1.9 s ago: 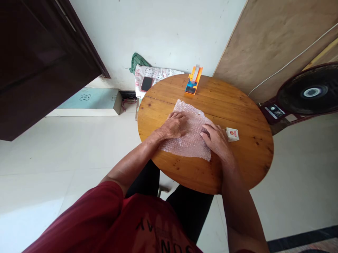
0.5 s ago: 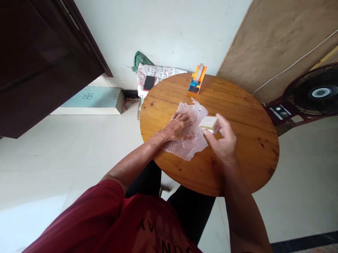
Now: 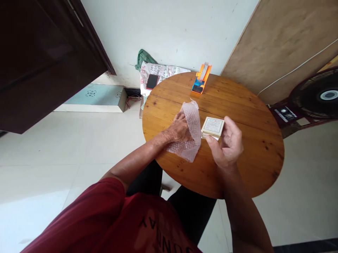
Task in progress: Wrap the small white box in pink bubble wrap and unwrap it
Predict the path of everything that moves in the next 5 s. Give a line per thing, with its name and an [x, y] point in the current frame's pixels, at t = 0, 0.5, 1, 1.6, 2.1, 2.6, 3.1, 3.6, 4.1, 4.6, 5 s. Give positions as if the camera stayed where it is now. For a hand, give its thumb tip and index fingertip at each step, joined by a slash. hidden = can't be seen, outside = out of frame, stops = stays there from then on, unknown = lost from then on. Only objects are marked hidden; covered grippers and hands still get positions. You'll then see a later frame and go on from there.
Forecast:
small white box with red logo: [212, 128] [212, 131] [195, 133] [196, 128] [194, 129] [194, 129] [195, 130] [195, 130] [195, 130] [195, 132] [197, 132]
pink bubble wrap sheet: [187, 133] [189, 133] [191, 133] [191, 133] [189, 134] [190, 134] [190, 133] [192, 133] [192, 132] [192, 130] [193, 127]
right hand: [205, 137]/[224, 116] [208, 138]/[218, 116] [195, 136]/[198, 121] [195, 136]/[201, 118] [194, 135]/[198, 120] [195, 137]/[197, 123] [196, 137]/[198, 120] [198, 138]/[198, 121] [194, 136]/[196, 124] [196, 137]/[195, 126] [202, 133]/[199, 122]

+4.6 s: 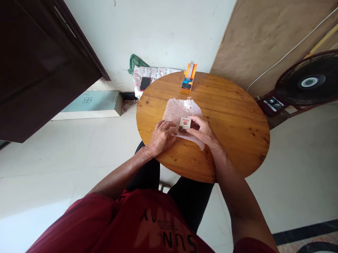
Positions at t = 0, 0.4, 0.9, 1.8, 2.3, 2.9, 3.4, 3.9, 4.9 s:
small white box with red logo: [185, 124] [185, 123] [186, 124] [184, 130] stops
left hand: [173, 136]/[176, 136] [179, 129]/[179, 128] [186, 122]/[183, 121] [185, 128]/[183, 127] [185, 127]/[183, 126] [167, 122]/[164, 124] [171, 125]/[161, 130] [174, 125]/[165, 131] [182, 126]/[181, 110]
right hand: [186, 129]/[186, 120] [191, 124]/[188, 115] [192, 124]/[190, 123] [190, 128]/[191, 126] [191, 125]/[190, 127] [187, 127]/[187, 129] stops

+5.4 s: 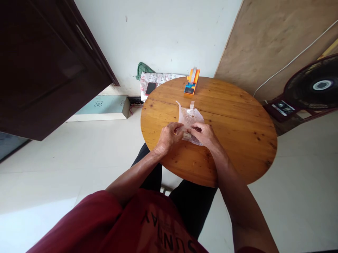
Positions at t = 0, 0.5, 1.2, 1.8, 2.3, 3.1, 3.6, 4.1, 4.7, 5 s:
pink bubble wrap sheet: [191, 126] [190, 125] [193, 127] [193, 126] [193, 126] [190, 123] [189, 121] stops
left hand: [182, 132]/[183, 127] [186, 134]/[189, 132] [185, 138]/[189, 139] [186, 137]/[189, 140] [186, 138]/[189, 141] [186, 138]/[189, 141] [186, 137]/[190, 140] [183, 132]/[183, 129] [189, 132]/[189, 126] [187, 133]/[188, 127]
right hand: [186, 130]/[189, 130] [188, 129]/[189, 131] [195, 131]/[193, 130] [197, 131]/[197, 131] [199, 134]/[202, 136] [194, 127]/[200, 123] [191, 124]/[195, 119] [189, 135]/[192, 119] [192, 135]/[193, 115] [196, 128]/[196, 116]

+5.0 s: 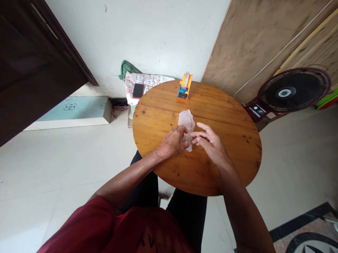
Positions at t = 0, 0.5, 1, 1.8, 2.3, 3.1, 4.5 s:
pink bubble wrap sheet: [186, 129] [187, 129] [186, 131] [186, 132] [187, 131] [189, 129] [184, 143]
right hand: [197, 137]/[195, 124] [193, 123]/[196, 129] [191, 123]/[189, 125] [187, 128]/[185, 128] [187, 120]/[191, 117] [189, 121]/[192, 122] [187, 146]/[183, 147]

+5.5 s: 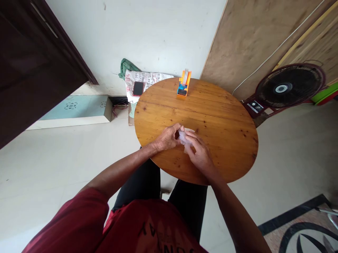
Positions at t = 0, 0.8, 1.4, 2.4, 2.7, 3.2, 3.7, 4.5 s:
small white box with red logo: [184, 138] [191, 130] [190, 137] [193, 135] stops
pink bubble wrap sheet: [184, 137] [191, 128] [189, 134] stops
left hand: [184, 142]/[183, 133] [191, 127]/[187, 127] [193, 125]/[186, 127] [197, 132]/[192, 127] [196, 133]/[193, 127] [196, 133]/[191, 129] stops
right hand: [188, 144]/[182, 136] [189, 134]/[195, 115] [190, 134]/[191, 119] [194, 128]/[195, 120] [194, 129]/[196, 120] [195, 129]/[196, 120] [196, 129]/[196, 120] [198, 129]/[194, 129]

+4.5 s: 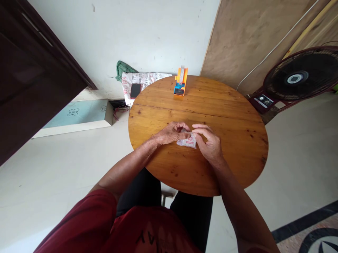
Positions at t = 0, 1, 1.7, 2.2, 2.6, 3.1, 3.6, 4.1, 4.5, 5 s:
left hand: [192, 137]/[189, 133] [190, 132]/[188, 132] [190, 131]/[187, 131] [191, 131]/[189, 130] [190, 127]/[189, 129] [191, 128]/[188, 130] [194, 133]/[186, 131] [193, 133]/[187, 130] stops
right hand: [196, 133]/[191, 134] [194, 137]/[187, 136] [191, 140]/[194, 125] [187, 141]/[190, 125] [188, 140]/[190, 125] [189, 140]/[190, 125] [188, 140]/[189, 125] [188, 140]/[189, 126] [188, 141]/[190, 125] [189, 140]/[189, 128]

